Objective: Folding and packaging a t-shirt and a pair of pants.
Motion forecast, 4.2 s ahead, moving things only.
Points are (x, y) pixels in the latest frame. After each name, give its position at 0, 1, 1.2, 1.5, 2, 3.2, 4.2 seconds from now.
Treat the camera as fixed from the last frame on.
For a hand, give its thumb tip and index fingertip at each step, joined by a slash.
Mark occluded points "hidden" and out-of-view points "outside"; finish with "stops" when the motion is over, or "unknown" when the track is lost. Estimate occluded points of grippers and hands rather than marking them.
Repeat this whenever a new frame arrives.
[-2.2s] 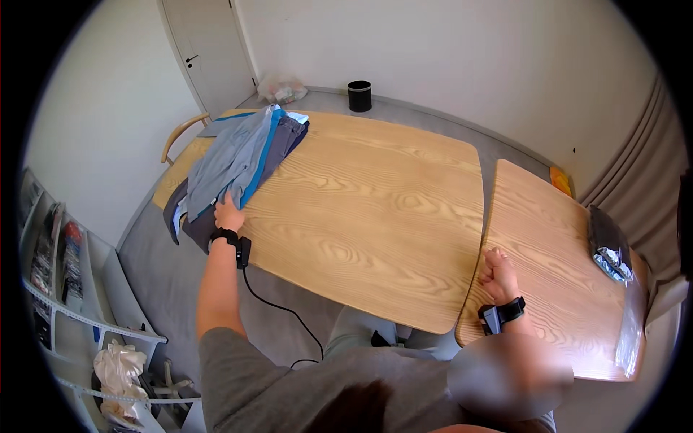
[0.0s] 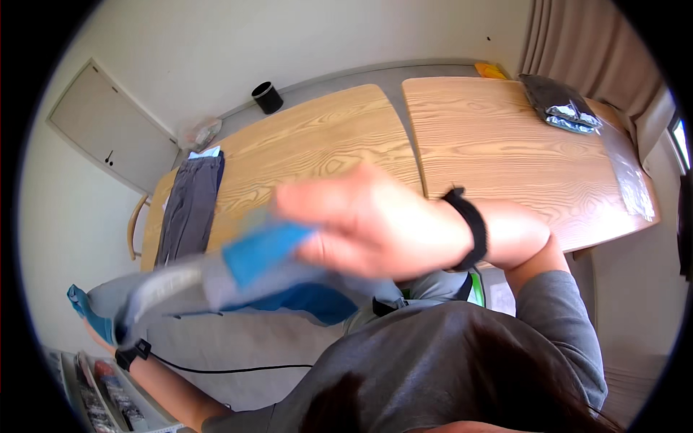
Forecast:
gray and blue sweatshirt: (217, 284) (364, 206) (361, 212) (350, 214) (339, 218) (338, 215) (329, 196)
left hand: (86, 305)/(86, 299) (288, 239)/(275, 218) (285, 228)/(269, 204) (252, 209)/(246, 184) (257, 296)/(259, 296) (262, 301)/(260, 291) (261, 269)/(260, 275)
right hand: (293, 251)/(284, 229) (472, 174)/(473, 170) (466, 174)/(468, 174) (453, 195)/(461, 196) (475, 280)/(480, 283) (481, 238)/(478, 244) (383, 158)/(388, 163)

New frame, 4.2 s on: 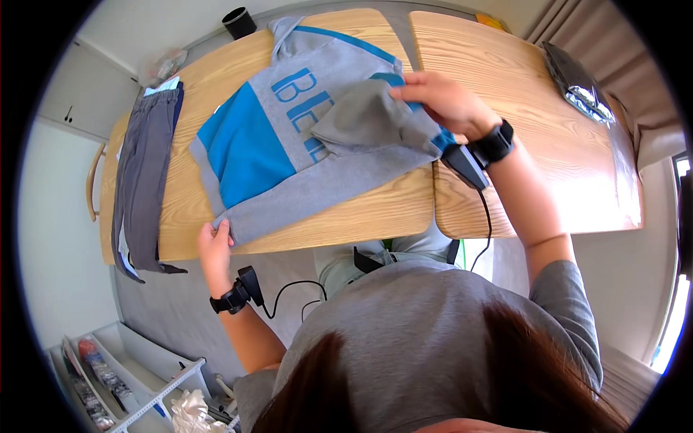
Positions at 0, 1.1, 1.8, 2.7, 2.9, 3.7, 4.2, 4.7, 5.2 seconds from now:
gray and blue sweatshirt: (309, 132) (322, 132) (307, 140) (290, 154) (292, 156) (295, 143) (301, 141) (292, 141) (297, 134)
left hand: (226, 221)/(225, 227) (265, 75)/(262, 79) (230, 224)/(223, 201) (192, 226)/(190, 223) (202, 226)/(197, 222) (192, 161)/(189, 142) (290, 107)/(286, 87) (193, 96)/(192, 97) (235, 88)/(220, 84)
right hand: (390, 95)/(394, 102) (441, 118)/(432, 118) (434, 125)/(446, 139) (383, 139)/(398, 138) (380, 141)/(397, 141) (434, 160)/(427, 157) (429, 169)/(417, 162) (427, 170)/(412, 165) (403, 171)/(416, 171)

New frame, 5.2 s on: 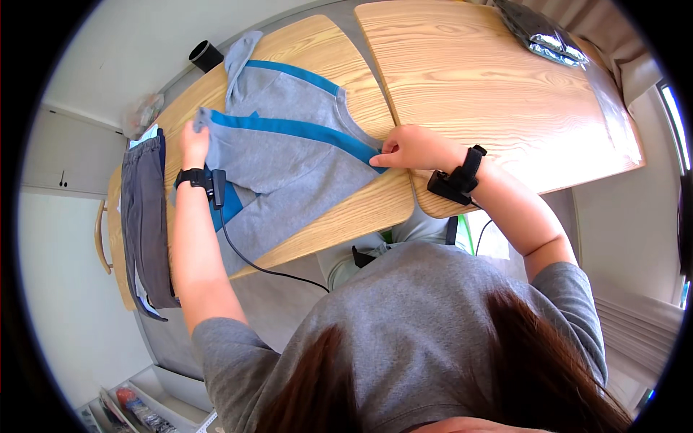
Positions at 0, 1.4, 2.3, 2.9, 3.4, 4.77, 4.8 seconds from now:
gray and blue sweatshirt: (276, 152) (272, 180) (260, 185) (268, 178) (264, 183) (285, 173) (285, 174)
left hand: (208, 123)/(194, 123) (198, 267)/(195, 263) (210, 230)/(207, 216) (239, 188)/(236, 190) (229, 250)/(224, 230) (191, 187)/(187, 180) (193, 187)/(189, 182)
right hand: (375, 163)/(391, 160) (401, 160)/(402, 155) (348, 178)/(346, 160) (343, 159)/(346, 154) (317, 225)/(295, 200) (280, 74)/(296, 64) (281, 75)/(295, 64)

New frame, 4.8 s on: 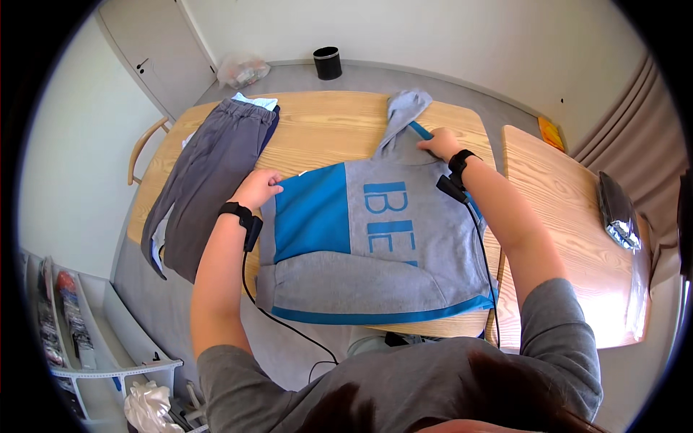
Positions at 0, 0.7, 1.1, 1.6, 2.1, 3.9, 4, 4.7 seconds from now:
gray and blue sweatshirt: (374, 238) (368, 262) (390, 259) (390, 255) (407, 268) (404, 267) (404, 268) (377, 257)
left hand: (281, 190)/(279, 183) (262, 238)/(261, 230) (255, 237)/(266, 232) (307, 229)/(320, 222) (382, 266)/(383, 256) (363, 365)/(390, 354) (360, 363)/(387, 353) (263, 218)/(268, 217)
right hand: (417, 147)/(430, 144) (457, 201)/(466, 206) (479, 171)/(485, 185) (493, 174)/(495, 173) (448, 260)/(433, 250) (466, 203)/(457, 201) (468, 200)/(459, 200) (464, 201)/(468, 199)

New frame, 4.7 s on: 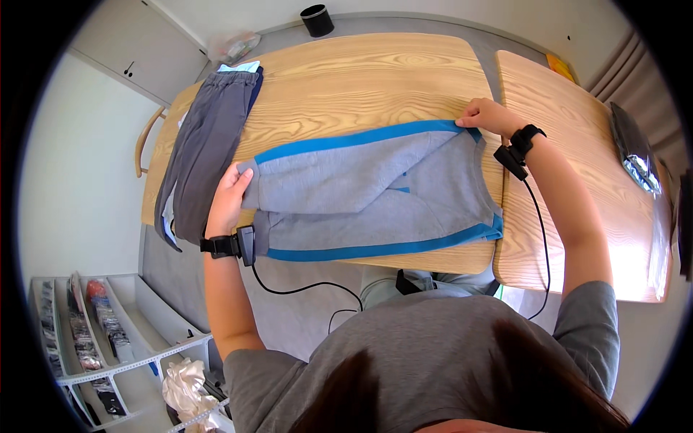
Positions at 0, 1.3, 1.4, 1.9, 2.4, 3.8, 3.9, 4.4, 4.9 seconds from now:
gray and blue sweatshirt: (368, 189) (365, 195) (364, 195) (375, 198) (377, 200) (406, 181) (406, 181) (411, 177) (398, 192)
left hand: (252, 170)/(258, 168) (294, 203)/(293, 167) (295, 207)/(293, 167) (281, 236)/(263, 214) (273, 250)/(295, 245) (334, 194)/(341, 177) (338, 179)/(344, 162) (359, 153)/(352, 143) (340, 188)/(330, 201)
right hand: (458, 125)/(463, 123) (390, 166)/(402, 133) (390, 170)/(402, 131) (362, 196)/(353, 166) (351, 245)/(339, 215) (405, 209)/(395, 187) (407, 207)/(398, 188) (414, 200)/(413, 183) (449, 261)/(413, 235)

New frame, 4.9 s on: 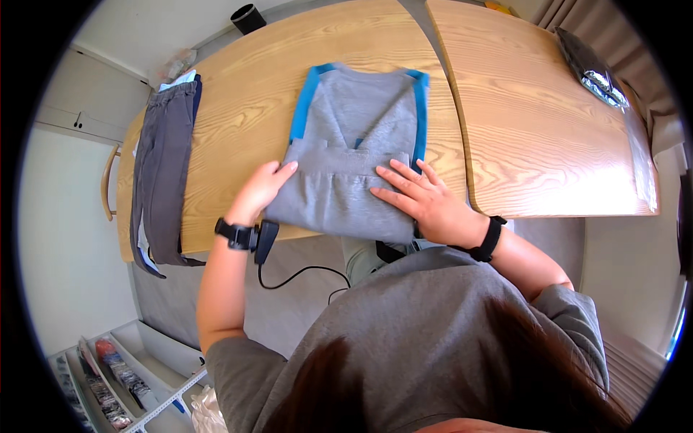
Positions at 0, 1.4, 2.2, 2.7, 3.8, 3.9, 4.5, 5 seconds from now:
gray and blue sweatshirt: (355, 154) (342, 125) (342, 123) (360, 132) stops
clear plastic bag: (641, 158) (641, 158) (641, 158) (641, 158) (641, 158) (643, 151) (642, 154) (642, 98)
left hand: (296, 164)/(289, 181) (287, 120)/(294, 125) (284, 123)/(276, 111) (294, 198)/(298, 177) (344, 191)/(335, 147) (347, 189)/(337, 144) (349, 189)/(339, 143) (365, 185)/(349, 138)
right hand: (423, 209)/(377, 189) (385, 108)/(389, 124) (388, 87)/(389, 85) (466, 147)/(449, 136) (627, 162)/(630, 159) (632, 167)/(635, 164) (633, 170)/(632, 171) (640, 95)/(632, 83)

